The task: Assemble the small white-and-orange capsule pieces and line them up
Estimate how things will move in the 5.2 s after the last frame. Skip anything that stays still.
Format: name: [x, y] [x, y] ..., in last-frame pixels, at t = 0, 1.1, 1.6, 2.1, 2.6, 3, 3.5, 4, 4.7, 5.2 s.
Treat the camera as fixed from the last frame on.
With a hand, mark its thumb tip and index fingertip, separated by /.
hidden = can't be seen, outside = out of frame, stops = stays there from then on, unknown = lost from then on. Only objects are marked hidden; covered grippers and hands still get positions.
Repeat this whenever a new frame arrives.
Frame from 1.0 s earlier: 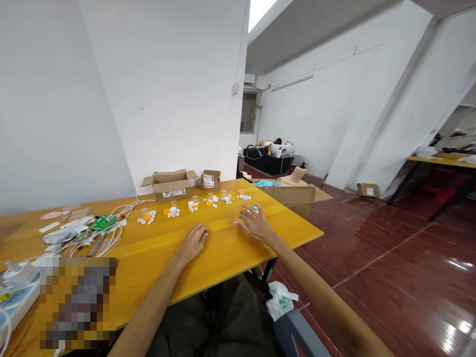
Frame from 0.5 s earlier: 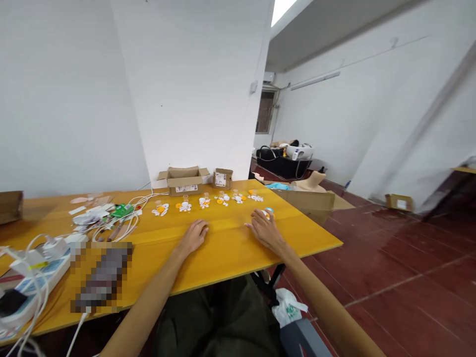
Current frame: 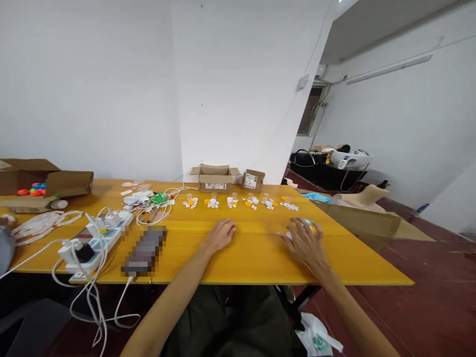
small white-and-orange capsule: [289, 236] [227, 222] [227, 224] [226, 223] [226, 223] [226, 222] [225, 221] [225, 222] [208, 210] [219, 211]
left hand: [233, 229]/[237, 229] [228, 218]/[230, 220] [228, 219]/[227, 219] [225, 214]/[221, 224] [224, 213]/[220, 224] [224, 213]/[220, 223] [224, 213]/[219, 223] [223, 211]/[219, 222] [214, 206]/[213, 209] [224, 214]/[219, 208]
right hand: [281, 231]/[283, 229] [222, 227]/[230, 218] [221, 227]/[224, 224] [222, 223]/[223, 222] [222, 224]/[223, 223] [221, 225]/[222, 222] [222, 224]/[224, 223] [223, 226]/[224, 222] [222, 225]/[223, 223] [211, 222]/[208, 222]

